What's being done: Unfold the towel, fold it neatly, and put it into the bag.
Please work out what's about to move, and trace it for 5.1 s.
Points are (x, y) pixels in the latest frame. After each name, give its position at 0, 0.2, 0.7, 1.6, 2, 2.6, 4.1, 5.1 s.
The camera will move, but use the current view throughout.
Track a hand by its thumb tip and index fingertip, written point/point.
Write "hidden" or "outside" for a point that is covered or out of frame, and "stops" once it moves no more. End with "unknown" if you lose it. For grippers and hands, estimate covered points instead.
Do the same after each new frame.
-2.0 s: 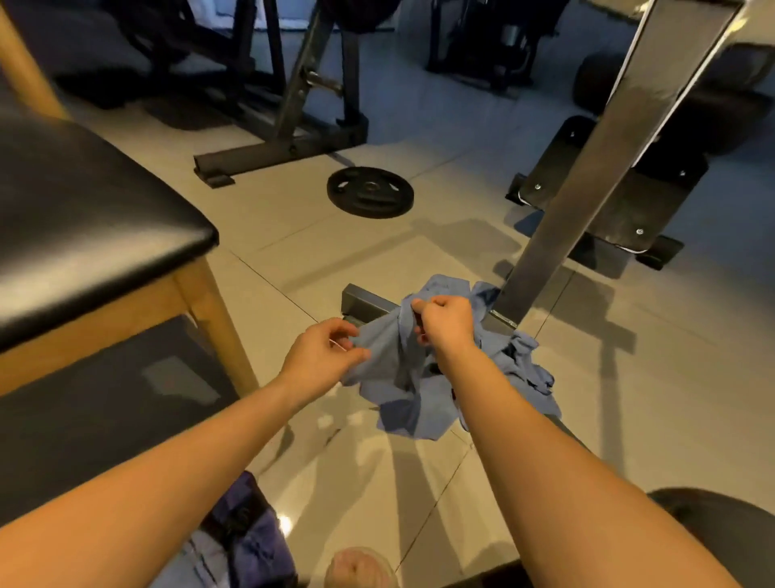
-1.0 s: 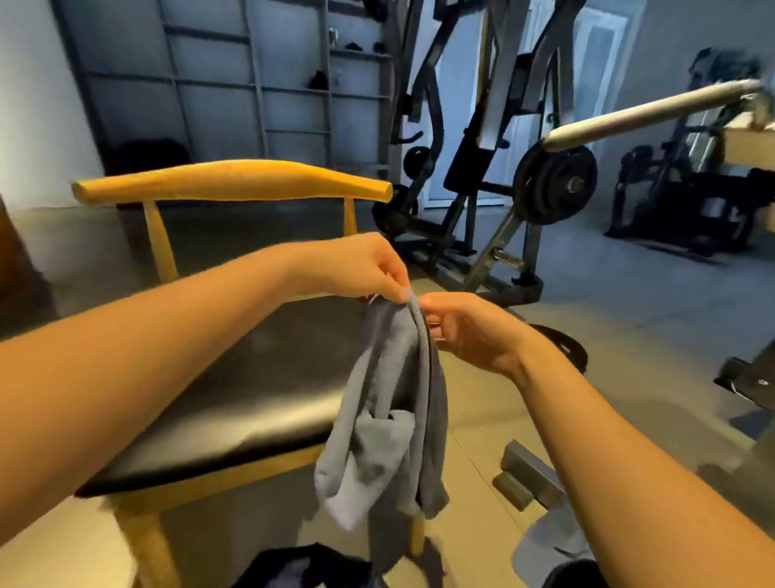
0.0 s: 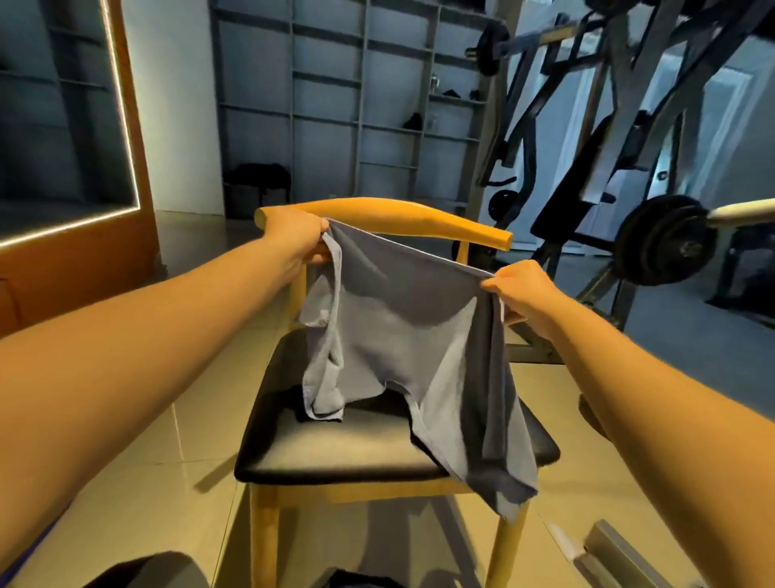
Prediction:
blue-grey towel: (412, 346) (407, 311) (398, 382) (423, 381) (426, 391) (412, 391) (413, 402) (455, 428)
left hand: (322, 227)/(322, 228) (320, 222)/(319, 221) (347, 373)/(350, 359) (315, 333)/(314, 338) (383, 390)/(390, 379) (394, 381)/(393, 393) (405, 359)/(402, 359) (408, 410)/(412, 411)
right hand: (484, 283)/(487, 296) (485, 231)/(481, 233) (474, 383)/(473, 386) (509, 317)/(500, 315) (473, 432)/(441, 420) (426, 376)/(447, 377) (412, 358)/(399, 364) (532, 435)/(538, 449)

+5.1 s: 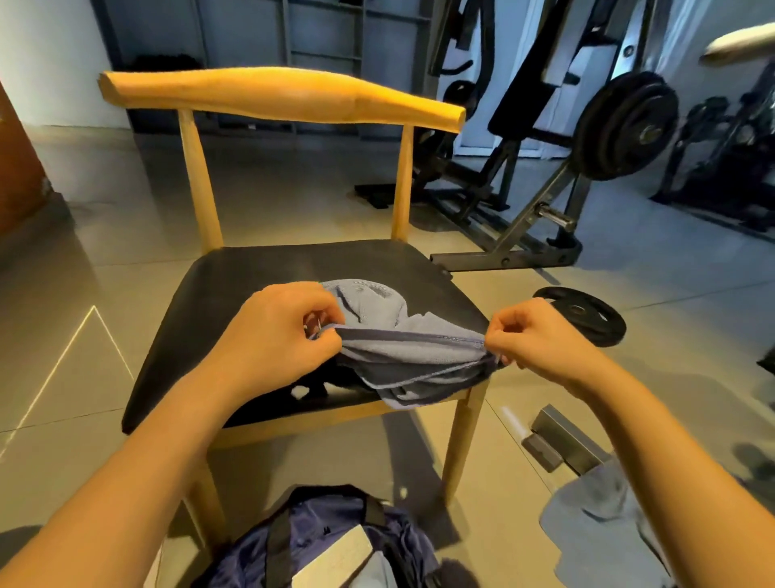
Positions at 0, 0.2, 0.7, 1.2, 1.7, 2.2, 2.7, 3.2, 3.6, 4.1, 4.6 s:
blue-grey towel: (397, 346) (392, 345) (370, 341) (414, 352) (406, 308) (389, 323) (381, 323) (381, 319) (383, 322) (385, 321) (373, 309)
left hand: (337, 332)/(341, 332) (308, 329)/(317, 329) (291, 290)/(301, 287) (454, 319)/(454, 319) (386, 225)/(388, 229) (324, 347)/(315, 304) (315, 344)/(306, 340) (293, 320)/(287, 312) (301, 336)/(307, 324) (287, 337)/(286, 338) (238, 292)/(237, 293)
right hand: (486, 342)/(492, 356) (496, 333)/(495, 351) (503, 334)/(505, 348) (490, 361)/(480, 366) (517, 314)/(505, 312) (490, 294)/(478, 284) (492, 296)/(479, 289) (496, 286)/(488, 276) (491, 300)/(485, 293) (495, 293)/(487, 288) (494, 262)/(483, 256)

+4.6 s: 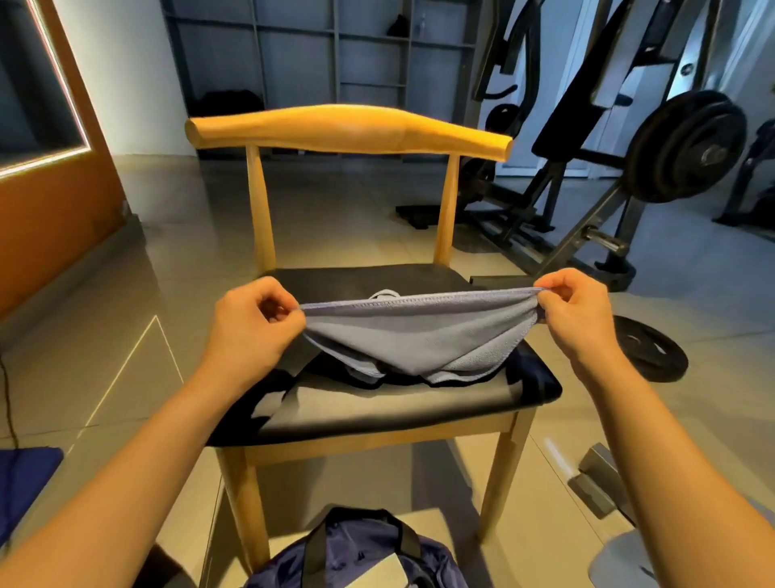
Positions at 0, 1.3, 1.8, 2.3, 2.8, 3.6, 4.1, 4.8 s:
blue-grey towel: (420, 336) (372, 245) (385, 337) (389, 342) (392, 324) (400, 323) (387, 319) (378, 329)
left hand: (296, 316)/(296, 316) (117, 121)/(126, 117) (276, 256)/(281, 248) (285, 276)/(293, 272) (358, 319)/(349, 327) (364, 325)/(360, 316) (389, 362)/(373, 363) (262, 366)/(273, 382)
right hand: (543, 293)/(531, 287) (599, 48)/(587, 12) (472, 217)/(463, 221) (439, 267)/(431, 261) (466, 336)/(474, 349) (488, 359)/(498, 366) (431, 370)/(429, 373) (430, 389)/(426, 375)

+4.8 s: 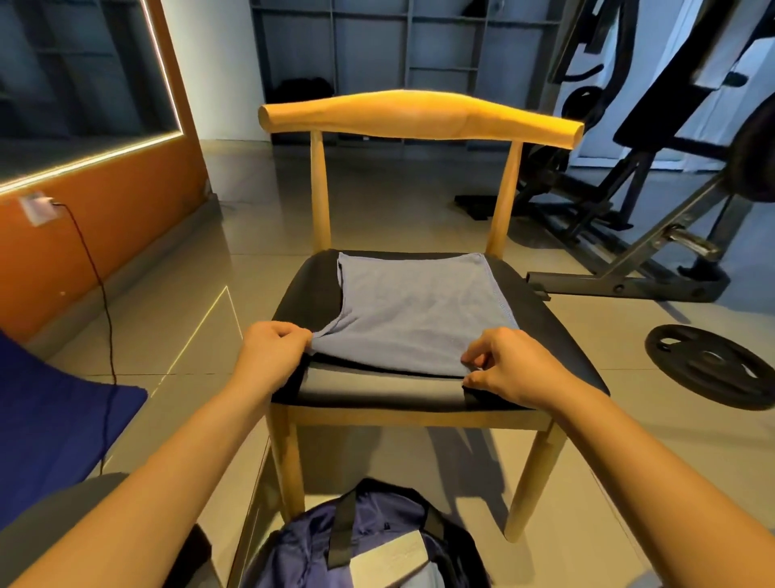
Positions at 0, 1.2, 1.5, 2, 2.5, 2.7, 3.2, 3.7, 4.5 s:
blue-grey towel: (415, 312) (428, 308) (441, 331) (440, 332) (440, 316) (436, 306) (423, 311) (422, 315) (403, 313)
left hand: (305, 335)/(314, 351) (322, 339)/(332, 335) (345, 377)/(350, 377) (328, 338)/(338, 335) (319, 278)/(327, 280) (330, 261)/(337, 265) (331, 274)/(332, 281) (347, 292)/(338, 292) (326, 288)/(316, 293)
right hand: (462, 376)/(460, 362) (559, 327)/(551, 324) (579, 365)/(568, 368) (589, 362)/(583, 365) (557, 282)/(543, 285) (541, 258)/(528, 260) (508, 290)/(506, 295) (503, 293)/(508, 299) (461, 293)/(471, 294)

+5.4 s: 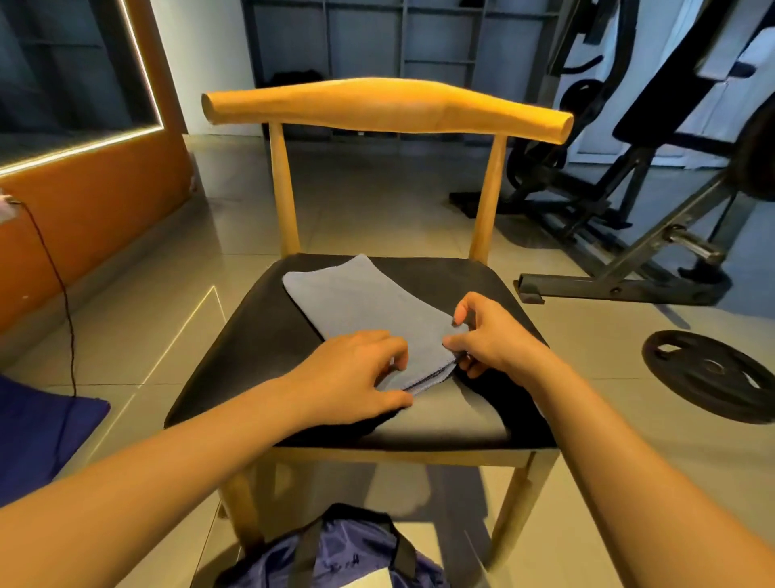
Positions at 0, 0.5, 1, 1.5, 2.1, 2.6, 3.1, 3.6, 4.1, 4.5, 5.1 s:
blue-grey towel: (381, 315) (365, 337) (353, 353) (347, 349) (340, 350) (342, 354) (340, 355) (340, 350) (341, 354) (342, 349) (350, 366)
left hand: (416, 396)/(401, 369) (336, 397)/(343, 382) (306, 439)/(314, 412) (291, 433)/(307, 404) (309, 419)/(314, 400) (300, 404)/(302, 411) (293, 427)/(298, 411) (301, 400)/(302, 395) (298, 382)/(288, 383) (292, 390)/(291, 382) (286, 368)/(283, 374)
right hand: (447, 341)/(455, 326) (434, 370)/(426, 374) (411, 383)/(407, 388) (386, 433)/(382, 410) (392, 404)/(394, 401) (394, 394)/(412, 407) (398, 390)/(412, 392) (398, 390)/(404, 389) (394, 375)/(408, 376) (391, 388)/(402, 382) (366, 375)/(370, 362)

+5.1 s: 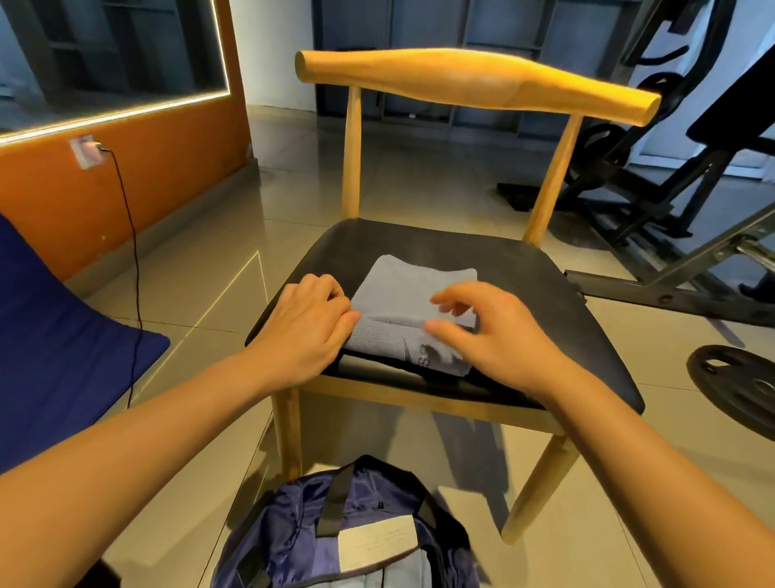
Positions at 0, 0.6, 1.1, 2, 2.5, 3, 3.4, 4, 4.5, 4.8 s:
blue-grey towel: (409, 315) (414, 312) (413, 305) (420, 294) (426, 291) (424, 286) (423, 282) (417, 277) (421, 296) (439, 329)
left hand: (354, 307)/(346, 317) (363, 299)/(353, 303) (384, 329)/(387, 316) (401, 304)/(403, 295) (410, 289)/(411, 282) (413, 273)/(413, 265) (413, 263)/(413, 265) (408, 249)/(394, 264) (417, 244)/(394, 258) (455, 259)/(435, 266)
right hand: (431, 318)/(431, 310) (420, 333)/(447, 355) (413, 357)/(421, 335) (429, 302)/(434, 320) (436, 291)/(445, 313) (440, 278)/(452, 301) (436, 272)/(431, 272) (448, 256)/(445, 277) (441, 277)/(447, 302) (418, 319)/(427, 299)

